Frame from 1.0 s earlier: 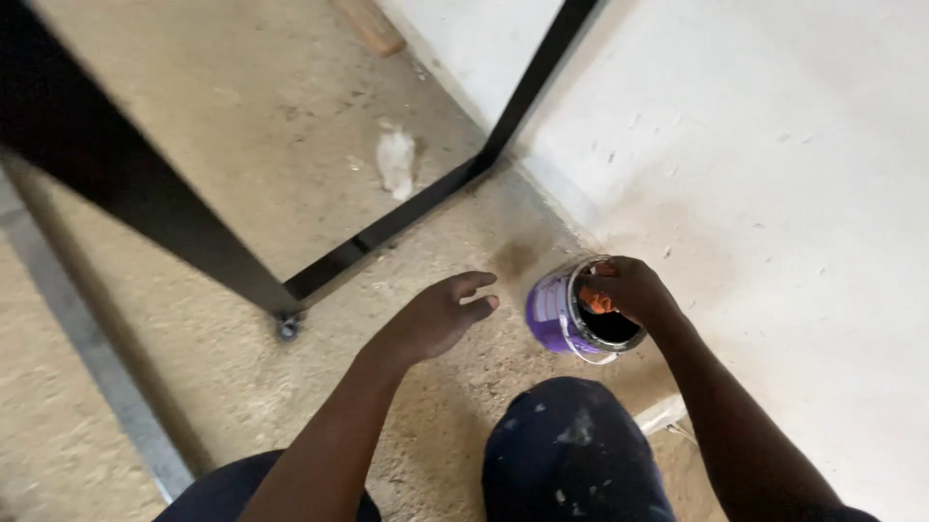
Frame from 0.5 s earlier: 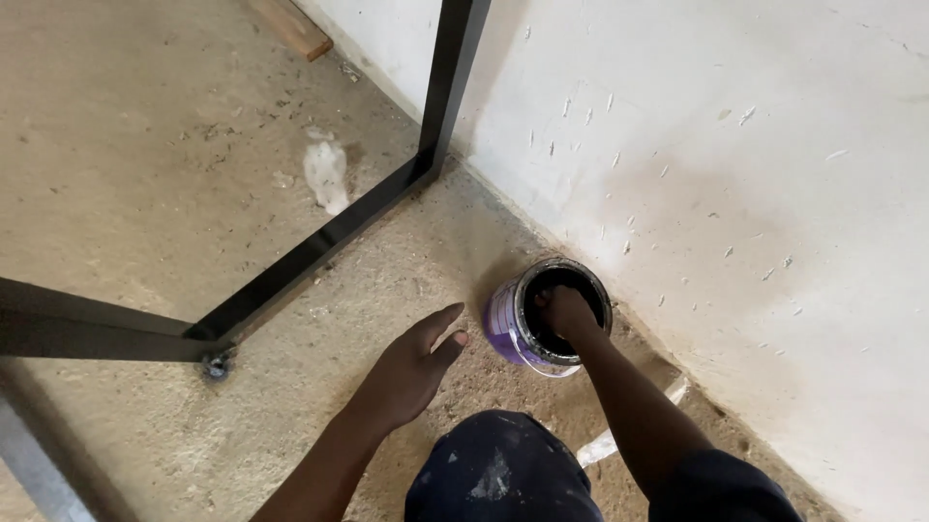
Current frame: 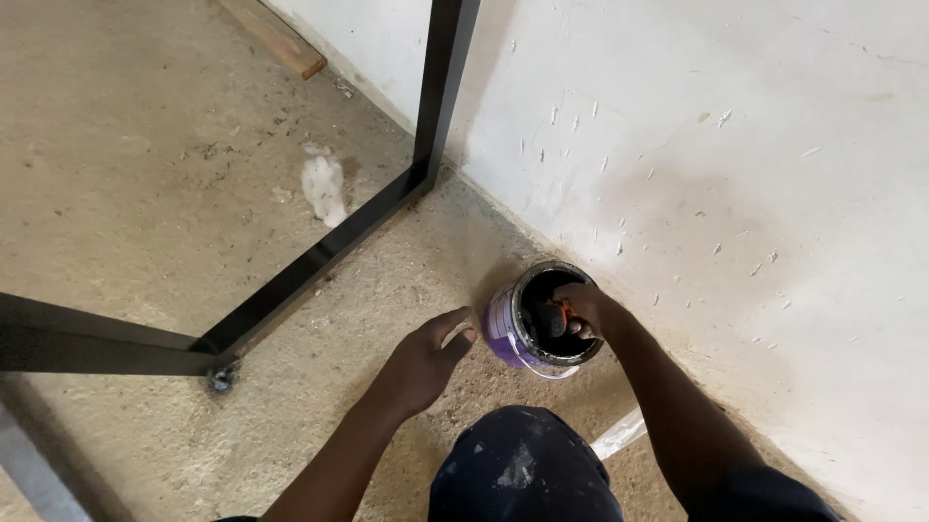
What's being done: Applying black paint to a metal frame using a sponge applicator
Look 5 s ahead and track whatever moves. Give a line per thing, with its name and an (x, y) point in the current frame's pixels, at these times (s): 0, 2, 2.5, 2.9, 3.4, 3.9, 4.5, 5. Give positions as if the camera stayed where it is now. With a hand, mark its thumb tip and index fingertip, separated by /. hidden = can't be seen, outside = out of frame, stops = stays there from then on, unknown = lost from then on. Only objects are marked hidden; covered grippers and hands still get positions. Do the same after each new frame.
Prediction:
orange sponge with black paint: (556, 316) (551, 330) (560, 320) (489, 222) (448, 116) outside outside outside
left hand: (469, 329)/(464, 311) (445, 325)/(432, 298) (423, 289)/(419, 278) (420, 255)/(424, 264) (346, 175)/(333, 178) (330, 165)/(320, 169) (354, 163)/(347, 182) (362, 87)/(354, 90)
right hand: (555, 296)/(561, 305) (557, 311)/(559, 334) (578, 294)/(561, 300) (506, 220)/(493, 212) (439, 114)/(447, 103) (419, 157)/(422, 158) outside outside

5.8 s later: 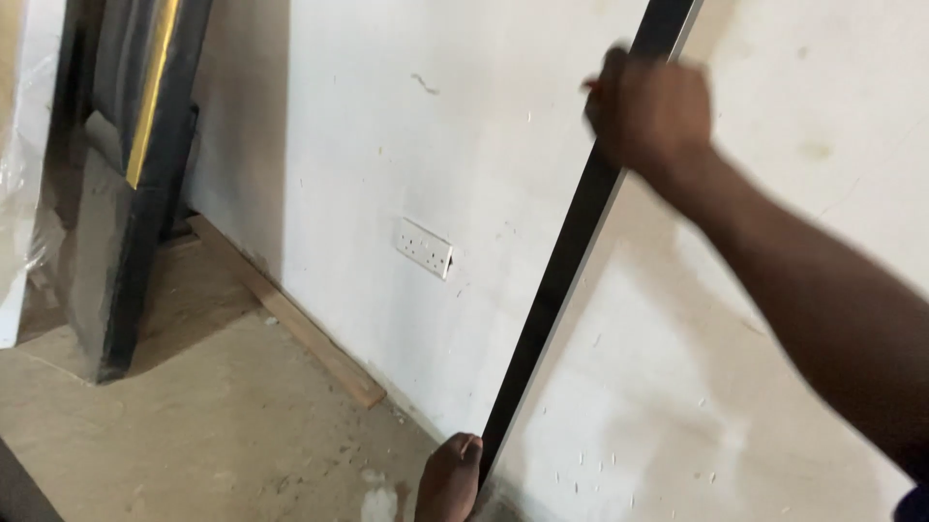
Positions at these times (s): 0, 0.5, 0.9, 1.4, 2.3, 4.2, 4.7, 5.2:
orange sponge with black paint: (604, 84) outside outside outside outside hidden hidden outside
left hand: (473, 445)/(474, 450) outside outside outside outside unknown
right hand: (591, 110)/(615, 108) outside outside outside outside unknown

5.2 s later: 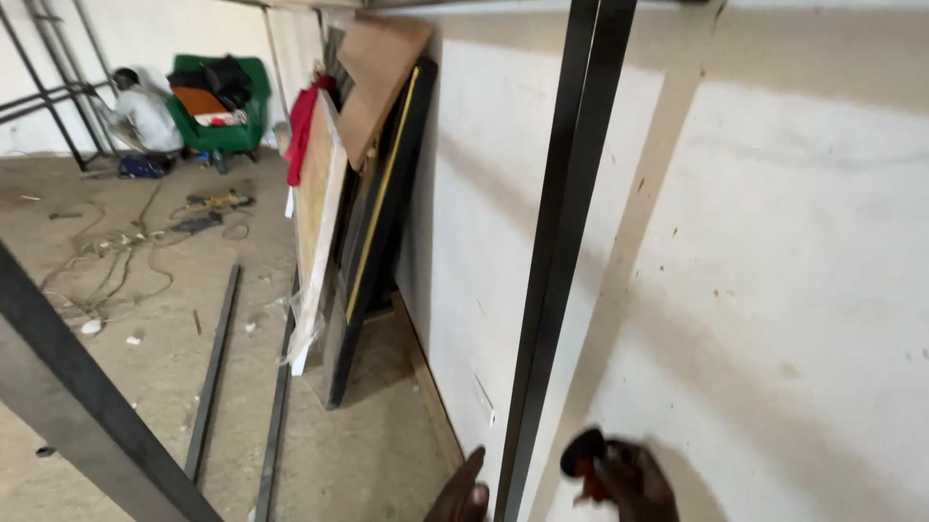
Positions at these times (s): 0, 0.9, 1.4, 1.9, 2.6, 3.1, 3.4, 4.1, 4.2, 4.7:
orange sponge with black paint: (586, 460) (534, 392) (597, 62) (589, 201) (563, 364) (620, 54) (564, 302) (543, 380) (539, 411) (617, 266)
left hand: (478, 478)/(481, 449) (464, 437)/(476, 426) unknown
right hand: (612, 439)/(609, 424) (551, 390)/(546, 389) (612, 55)/(620, 58) (591, 203)/(571, 187) (561, 349)/(551, 354) (622, 62)/(598, 46) (581, 288)/(563, 291) (548, 380)/(551, 382) (553, 413)/(551, 411) (624, 262)/(609, 249)

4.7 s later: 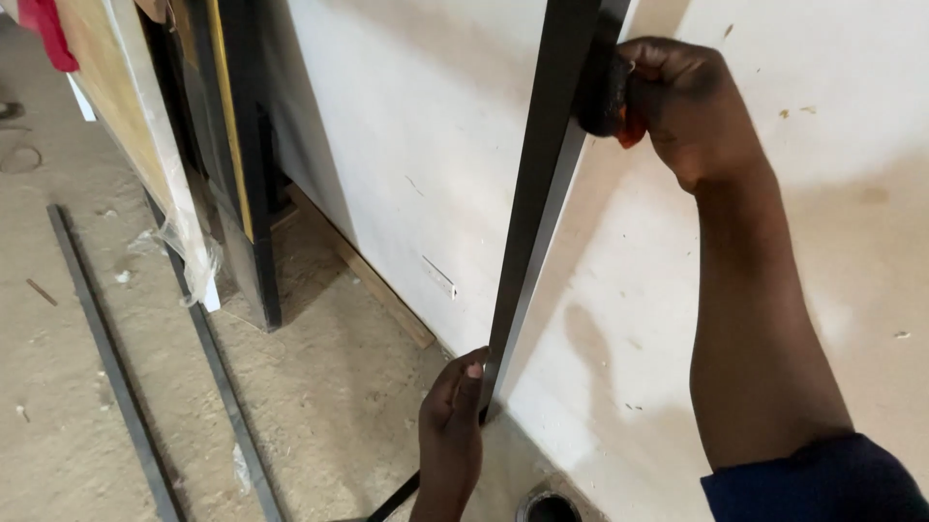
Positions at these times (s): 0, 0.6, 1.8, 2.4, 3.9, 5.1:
orange sponge with black paint: (610, 99) (514, 335) (457, 303) (541, 511) (545, 487) (553, 518)
left hand: (473, 370)/(495, 356) (477, 396)/(490, 388) (446, 435)/(465, 427) (447, 492)/(460, 482) (538, 521)/(538, 517) (531, 516)/(533, 515)
right hand: (617, 91)/(598, 77) (525, 325)/(517, 329) (465, 328)/(460, 308) (537, 497)/(549, 489) (545, 492)/(543, 487) (553, 505)/(556, 515)

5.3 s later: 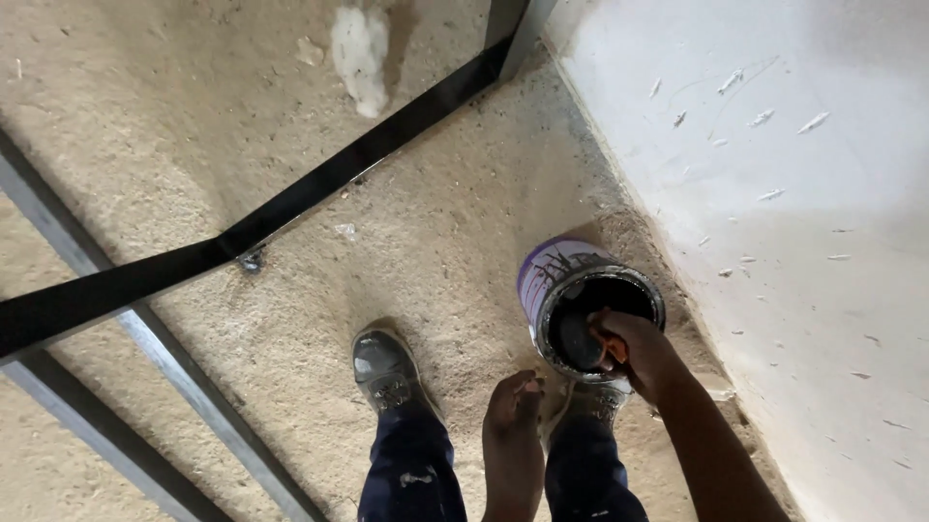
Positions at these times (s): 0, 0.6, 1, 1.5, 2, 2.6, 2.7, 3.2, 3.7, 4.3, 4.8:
orange sponge with black paint: (589, 342) (617, 354) (638, 341) (605, 328) (475, 313) (565, 173) (585, 69) (507, 80) (528, 11) hidden (538, 64)
purple paint can: (591, 312) (591, 312) (588, 329) (578, 325) (442, 310) (406, 364) stops
left hand: (532, 395)/(538, 376) (519, 387)/(517, 367) (556, 386)/(563, 354) (518, 379)/(516, 358) (402, 369)/(417, 334) (410, 370)/(416, 325) (417, 371)/(430, 326) (344, 344)/(359, 276) (348, 343)/(361, 285) (369, 331)/(373, 271) (362, 407)/(377, 335)
right hand: (604, 320)/(590, 330) (638, 353)/(624, 337) (663, 338)/(652, 322) (629, 328)/(619, 303) (497, 305)/(487, 289) (589, 181)/(607, 138) (620, 96)/(659, 38) (516, 82)/(520, 71) outside unknown

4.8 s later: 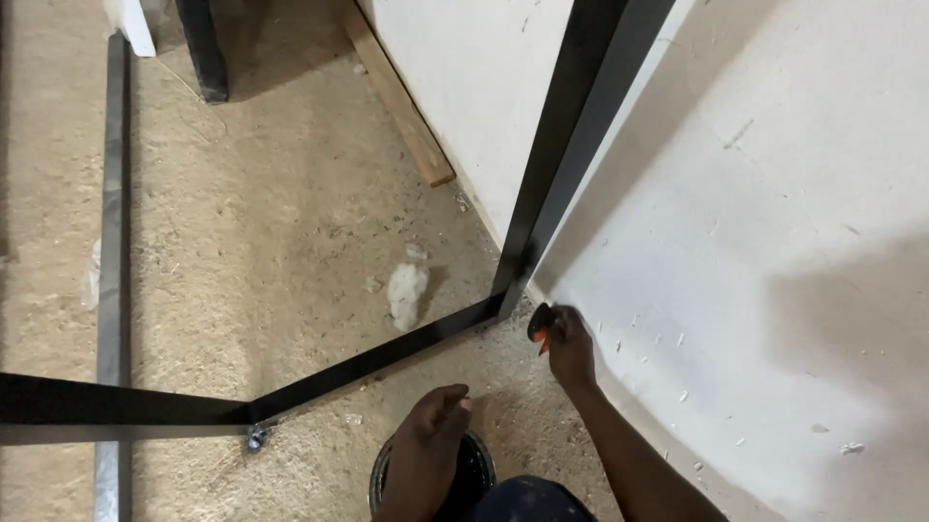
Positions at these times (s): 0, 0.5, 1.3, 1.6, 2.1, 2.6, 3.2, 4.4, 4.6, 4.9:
orange sponge with black paint: (541, 326) (540, 305) (667, 115) (557, 236) outside (612, 12) hidden (479, 451) (457, 480) (458, 437)
left hand: (465, 409)/(467, 396) (469, 434)/(475, 425) (500, 392)/(506, 383) (488, 353)/(497, 343) (528, 219)/(547, 208) (558, 147)/(580, 143) unknown
right hand: (554, 328)/(550, 313) (543, 303)/(534, 296) (657, 131)/(694, 104) (577, 221)/(568, 218) outside outside unknown

